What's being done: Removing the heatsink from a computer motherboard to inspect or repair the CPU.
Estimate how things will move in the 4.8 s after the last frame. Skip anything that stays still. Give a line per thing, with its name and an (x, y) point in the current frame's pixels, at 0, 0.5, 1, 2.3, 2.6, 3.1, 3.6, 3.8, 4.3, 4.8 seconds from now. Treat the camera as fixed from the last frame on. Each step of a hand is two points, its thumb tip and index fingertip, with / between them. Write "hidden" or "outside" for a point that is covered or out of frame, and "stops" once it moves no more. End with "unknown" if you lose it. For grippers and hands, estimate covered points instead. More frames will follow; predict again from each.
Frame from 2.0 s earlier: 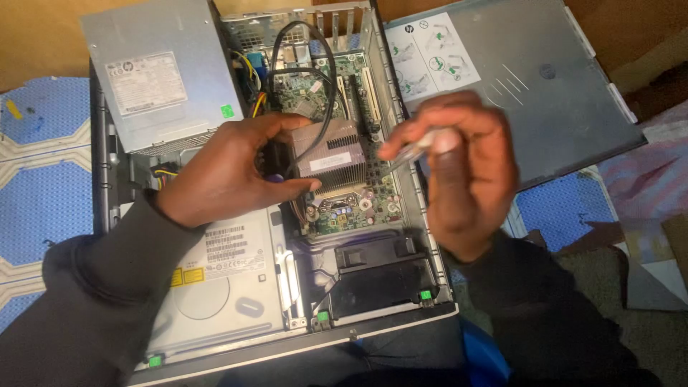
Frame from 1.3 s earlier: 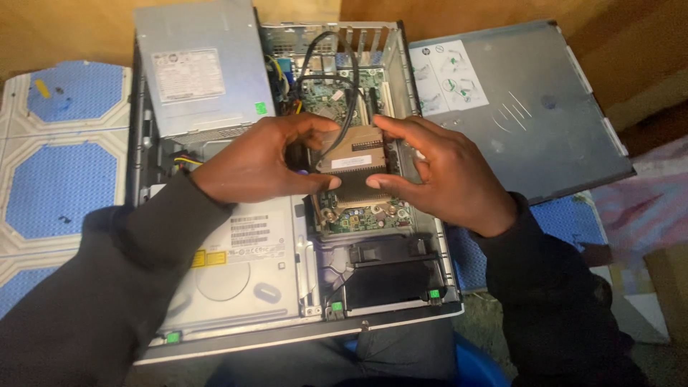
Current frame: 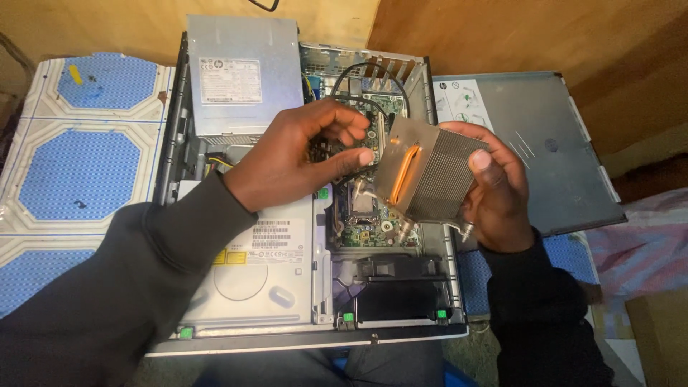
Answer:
finned metal heatsink with copper pipe: (426, 175) (416, 167) (406, 170) (379, 138) (375, 130) (372, 138) (377, 146) (381, 142) (394, 141) (395, 141)
left hand: (367, 162)/(366, 129) (367, 181)/(385, 116) (357, 167)/(384, 125) (350, 128)/(363, 144) (344, 119)/(352, 133) (353, 133)/(348, 126) (358, 144)/(352, 132) (356, 136)/(351, 135) (374, 198)/(362, 92) (376, 190)/(371, 98)
right hand: (479, 152)/(446, 130) (476, 121)/(420, 121) (440, 135)/(404, 117) (432, 134)/(399, 124) (433, 129)/(403, 128) (419, 139)/(389, 142) (414, 145)/(392, 126) (429, 137)/(395, 134) (444, 124)/(398, 124) (444, 125)/(386, 134)

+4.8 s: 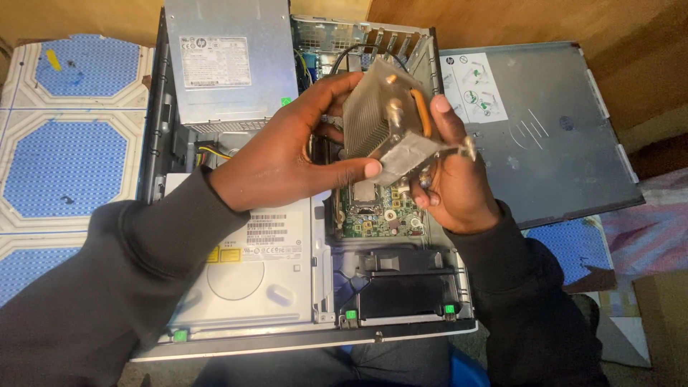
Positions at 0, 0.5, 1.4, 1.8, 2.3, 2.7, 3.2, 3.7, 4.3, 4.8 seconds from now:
finned metal heatsink with copper pipe: (393, 121) (379, 106) (380, 106) (377, 100) (378, 100) (379, 103) (377, 103) (380, 102) (364, 81) (369, 91)
clear-handled screwdriver: hidden (415, 164) hidden hidden hidden (413, 177) hidden hidden (417, 181) (421, 167)
left hand: (373, 175)/(366, 74) (356, 155)/(353, 76) (365, 165)/(347, 61) (357, 149)/(347, 67) (359, 152)/(349, 65) (360, 154)/(350, 64) (359, 160)/(347, 62) (363, 168)/(347, 60) (347, 124)/(332, 53) (343, 131)/(337, 62)
right hand: (447, 102)/(384, 114) (433, 118)/(384, 115) (405, 149)/(385, 162) (416, 142)/(384, 139) (405, 145)/(388, 136) (414, 140)/(392, 132) (411, 143)/(390, 121) (409, 154)/(399, 103) (421, 146)/(394, 99) (452, 143)/(394, 113)

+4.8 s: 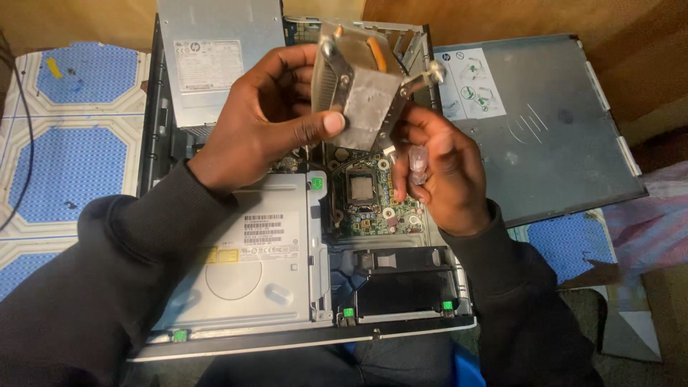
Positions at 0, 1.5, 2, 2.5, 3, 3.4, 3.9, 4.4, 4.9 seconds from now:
finned metal heatsink with copper pipe: (362, 86) (338, 81) (350, 90) (365, 103) (365, 118) (367, 115) (368, 115) (377, 120) (378, 121)
clear-handled screwdriver: (417, 163) (426, 154) (439, 159) (430, 152) (423, 153) (422, 146) (419, 154) (424, 152) (425, 153)
left hand: (336, 128)/(328, 57) (331, 148)/(317, 44) (328, 160)/(322, 23) (338, 170)/(332, 44) (336, 168)/(328, 23) (343, 167)/(324, 25) (341, 159)/(340, 38) (335, 157)/(343, 48) (335, 161)/(337, 52)
right hand: (447, 139)/(389, 108) (434, 167)/(411, 78) (518, 136)/(424, 91) (485, 138)/(437, 61) (494, 156)/(437, 63) (502, 147)/(435, 60) (478, 170)/(425, 64) (491, 173)/(432, 62) (484, 166)/(432, 65)

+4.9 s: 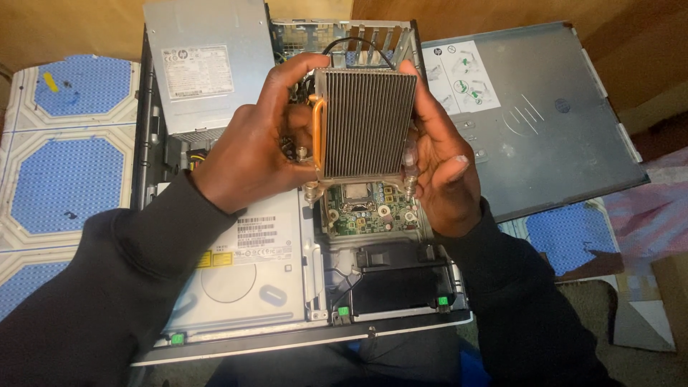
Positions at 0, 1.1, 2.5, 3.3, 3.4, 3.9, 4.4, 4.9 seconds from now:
finned metal heatsink with copper pipe: (363, 127) (318, 65) (334, 75) (353, 92) (355, 91) (355, 94) (350, 87) (356, 106)
clear-handled screwdriver: (410, 157) hidden (432, 149) (415, 151) (416, 153) (430, 157) (427, 159) (421, 167)
left hand: (326, 167)/(319, 62) (326, 131)/(307, 64) (331, 146)/(299, 61) (335, 162)/(305, 56) (335, 162)/(305, 56) (331, 156)/(297, 46) (326, 150)/(292, 43) (337, 159)/(307, 49)
right hand: (462, 168)/(414, 69) (404, 135)/(404, 130) (388, 149)/(399, 111) (376, 159)/(405, 82) (376, 159)/(406, 81) (462, 131)/(419, 90) (451, 127)/(411, 104) (441, 124)/(401, 109)

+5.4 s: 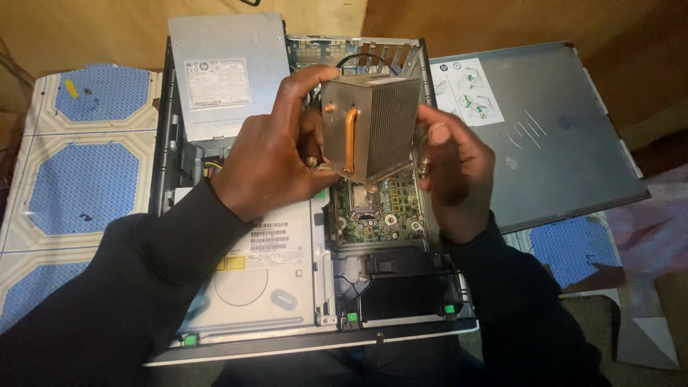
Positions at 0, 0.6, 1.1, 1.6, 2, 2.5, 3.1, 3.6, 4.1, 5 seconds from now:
finned metal heatsink with copper pipe: (369, 127) (377, 134) (387, 134) (397, 133) (397, 137) (392, 147) (381, 145) (404, 161) (561, 123) (528, 152)
left hand: (342, 166)/(327, 67) (346, 169)/(345, 96) (344, 149)/(360, 115) (347, 171)/(347, 84) (353, 187)/(357, 89) (352, 195)/(360, 91) (349, 190)/(354, 97) (351, 217)/(361, 107) (337, 152)/(335, 84) (334, 158)/(332, 121)
right hand: (442, 129)/(420, 115) (393, 159)/(419, 108) (392, 171)/(422, 109) (413, 164)/(436, 109) (407, 173)/(440, 109) (400, 193)/(441, 122) (389, 189)/(427, 96) (414, 205)/(473, 123) (582, 143)/(625, 98) (556, 139)/(539, 148)

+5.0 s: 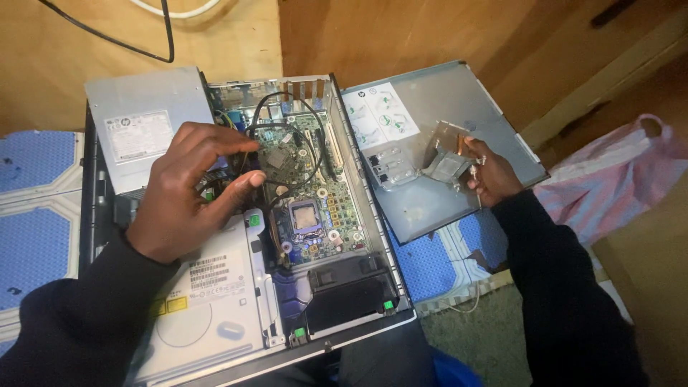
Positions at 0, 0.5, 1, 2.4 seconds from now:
left hand: (259, 184)/(252, 152) (258, 185)/(253, 162) (267, 203)/(265, 179) (296, 258)/(297, 226)
right hand: (471, 139)/(461, 149) (465, 136)/(460, 151) (496, 150)/(501, 148) (399, 245)/(410, 236)

